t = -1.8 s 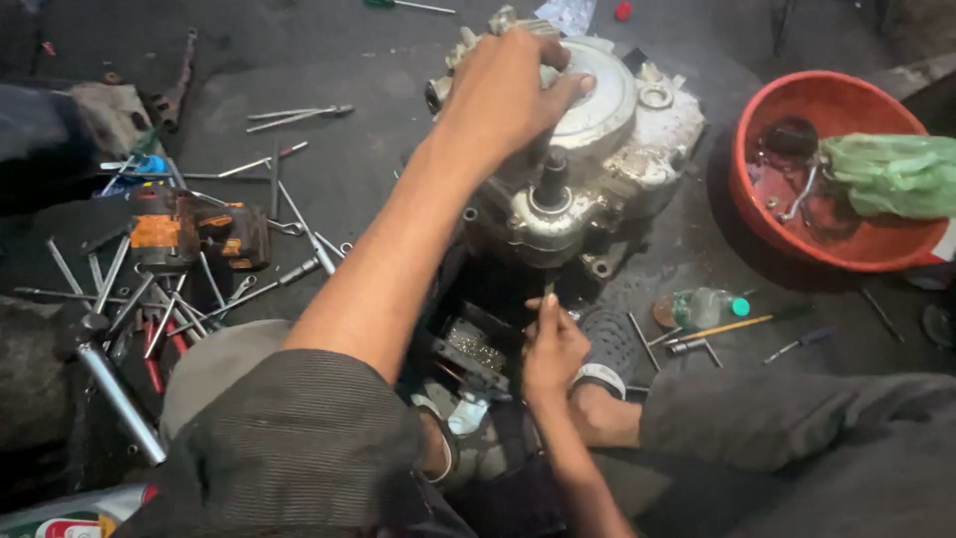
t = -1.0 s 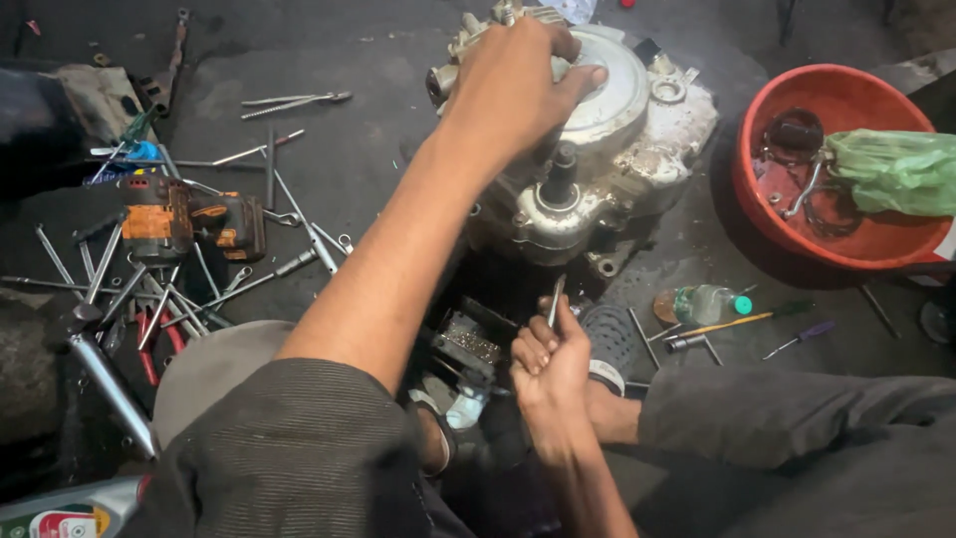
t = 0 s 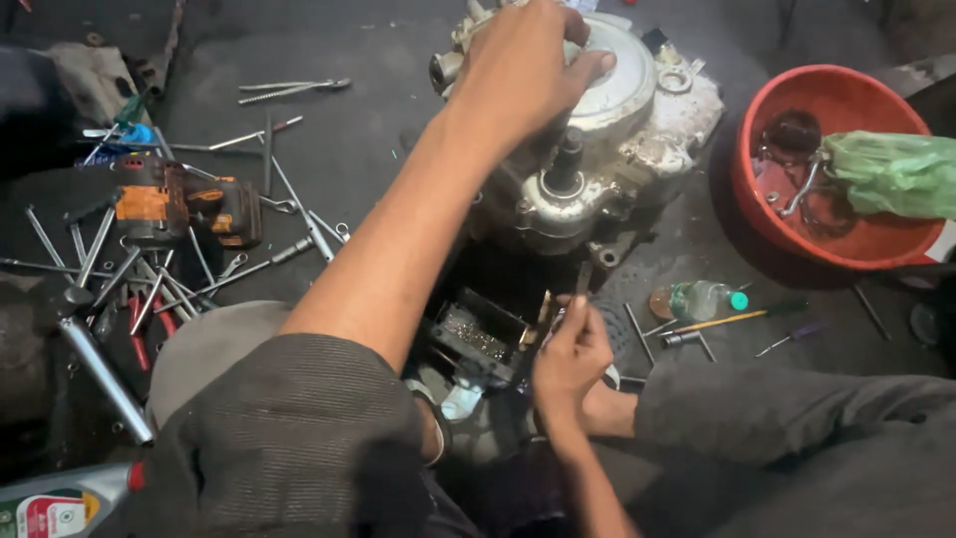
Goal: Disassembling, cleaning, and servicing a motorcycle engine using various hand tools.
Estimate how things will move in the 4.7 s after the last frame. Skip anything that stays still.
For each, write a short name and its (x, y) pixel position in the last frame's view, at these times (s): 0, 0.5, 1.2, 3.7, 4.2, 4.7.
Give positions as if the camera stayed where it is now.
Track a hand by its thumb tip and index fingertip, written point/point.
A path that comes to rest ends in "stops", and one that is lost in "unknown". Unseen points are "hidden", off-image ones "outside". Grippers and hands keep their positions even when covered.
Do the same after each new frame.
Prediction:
thin metal hand tool: (581, 287) (557, 320) (566, 292) (573, 304) (574, 307) (535, 276)
right hand: (579, 299)/(557, 304) (551, 338)/(552, 324) (564, 302)/(550, 305) (578, 320)/(565, 322) (569, 325)/(560, 323) (534, 287)/(514, 288)

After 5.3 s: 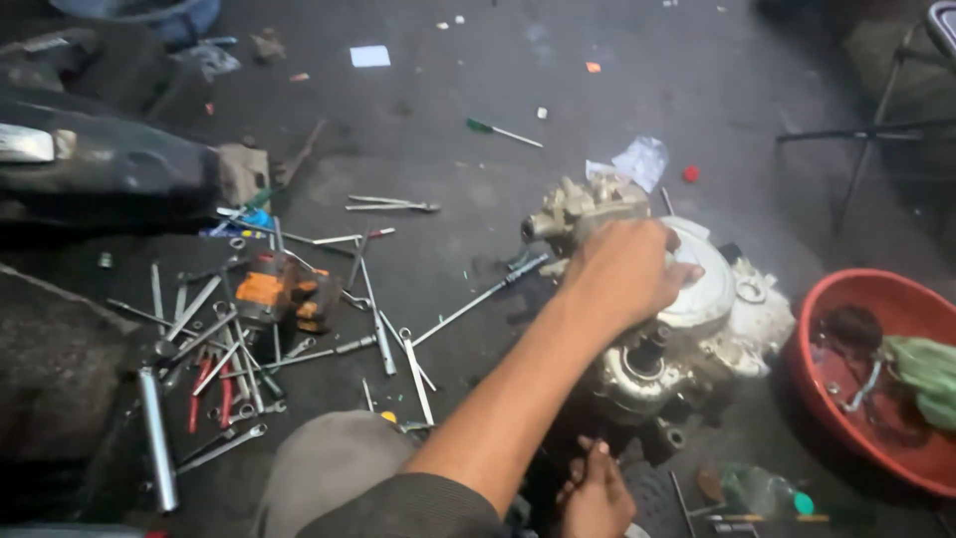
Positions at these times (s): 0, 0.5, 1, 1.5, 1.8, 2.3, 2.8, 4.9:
silver motorcycle engine: (665, 317) (657, 330) (653, 334) (663, 323) (660, 326) (662, 319) (659, 328) (655, 323)
thin metal hand tool: (600, 433) (593, 456) (586, 479) (585, 428) (584, 433) (588, 428) (584, 426) (578, 419)
right hand: (597, 444)/(578, 443) (601, 447)/(578, 444) (579, 453)/(561, 457) (584, 440)/(586, 433) (580, 440)/(586, 436) (585, 449)/(583, 440) (588, 443)/(589, 438) (581, 430)/(561, 429)

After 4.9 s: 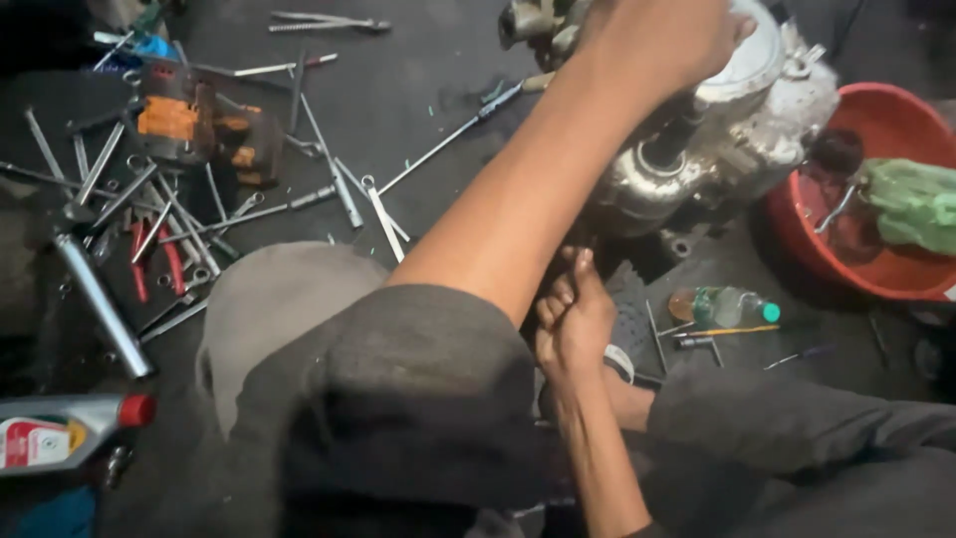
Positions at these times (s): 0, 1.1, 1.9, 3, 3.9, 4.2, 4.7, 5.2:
left hand: (750, 28)/(721, 7) (744, 18)/(710, 8) (749, 22)/(717, 1) (741, 17)/outside (752, 15)/outside (751, 31)/outside (747, 39)/(713, 5) (741, 40)/(706, 12)
right hand: (588, 256)/(565, 258) (554, 261)/(541, 260) (546, 261)/(541, 250) (529, 244)/(519, 250) (553, 243)/(550, 239) (559, 251)/(557, 250) stops

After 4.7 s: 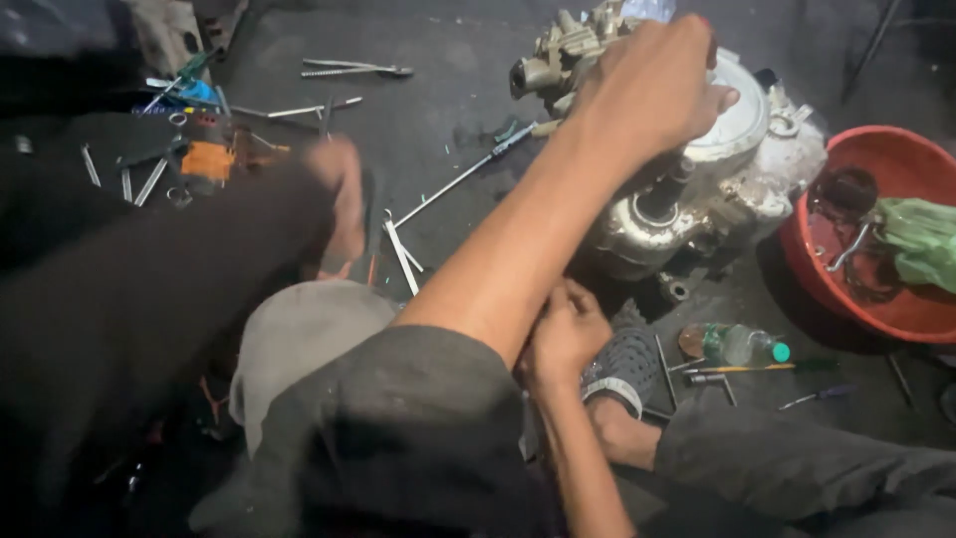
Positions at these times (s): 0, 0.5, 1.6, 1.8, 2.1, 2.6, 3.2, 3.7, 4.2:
silver motorcycle engine: (684, 158) (674, 159) (677, 158) (673, 157) (668, 157) (668, 165) (679, 161) (659, 160) (670, 148)
left hand: (726, 92)/(695, 61) (721, 93)/(689, 67) (725, 91)/(690, 70) (723, 91)/(692, 59) (717, 90)/(691, 53) (714, 98)/(682, 65) (725, 92)/(694, 61) (710, 88)/(679, 61) (725, 70)/(701, 38)
right hand: (558, 280)/(553, 281) (552, 279)/(549, 280) (554, 293)/(553, 296) (557, 291)/(550, 290) (540, 280)/(541, 282) (552, 291)/(547, 308) (541, 286)/(546, 293) (556, 294)/(561, 294) (563, 306)/(564, 296)

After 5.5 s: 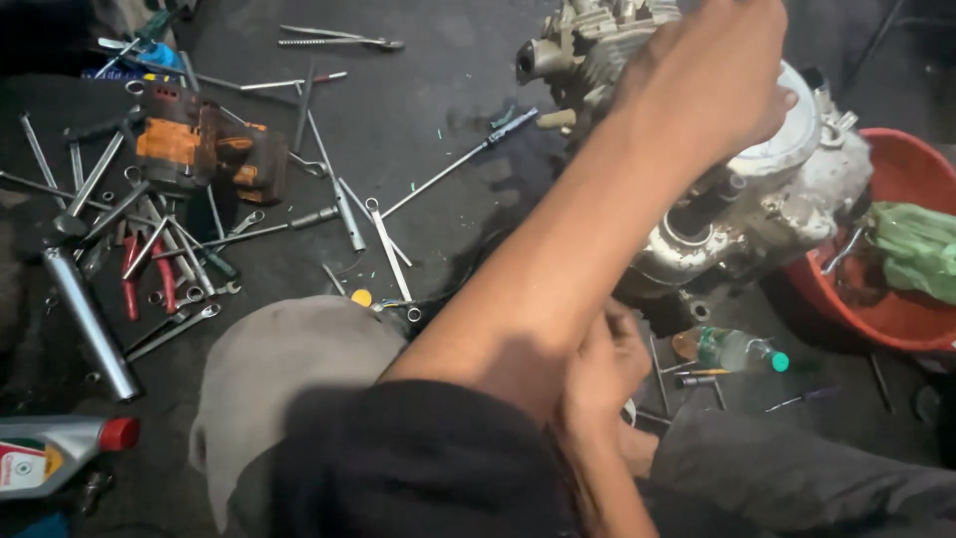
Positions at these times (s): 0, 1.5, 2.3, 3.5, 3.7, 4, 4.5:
silver motorcycle engine: (721, 173) (725, 183) (741, 180) (737, 173) (739, 172) (743, 170) (749, 185)
left hand: (788, 95)/(757, 54) (792, 100)/(766, 52) (809, 92)/(782, 43) (802, 90)/(773, 51) unknown
right hand: (590, 303)/(585, 299) (551, 295)/(539, 296) (545, 299)/(546, 299) (542, 284)/(552, 279) (545, 293)/(554, 289) (534, 301)/(536, 298) (566, 351)/(574, 342)

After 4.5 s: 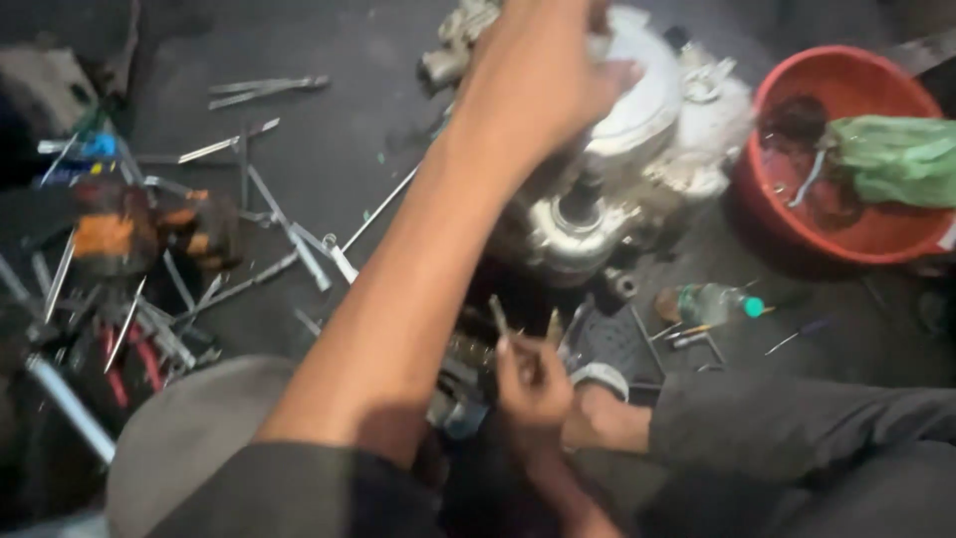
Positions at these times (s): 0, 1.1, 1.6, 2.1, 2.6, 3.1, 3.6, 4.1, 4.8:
thin metal hand tool: (499, 320) (550, 301) (561, 306) (547, 300) (570, 304) (544, 298) (541, 317) (541, 302) (539, 317)
right hand: (510, 348)/(519, 337) (547, 326)/(553, 313) (570, 316)/(564, 315) (549, 313)/(548, 313) (571, 324)/(571, 322) (547, 316)/(544, 315) (550, 309)/(549, 324) (545, 313)/(543, 314) (546, 310)/(545, 327)

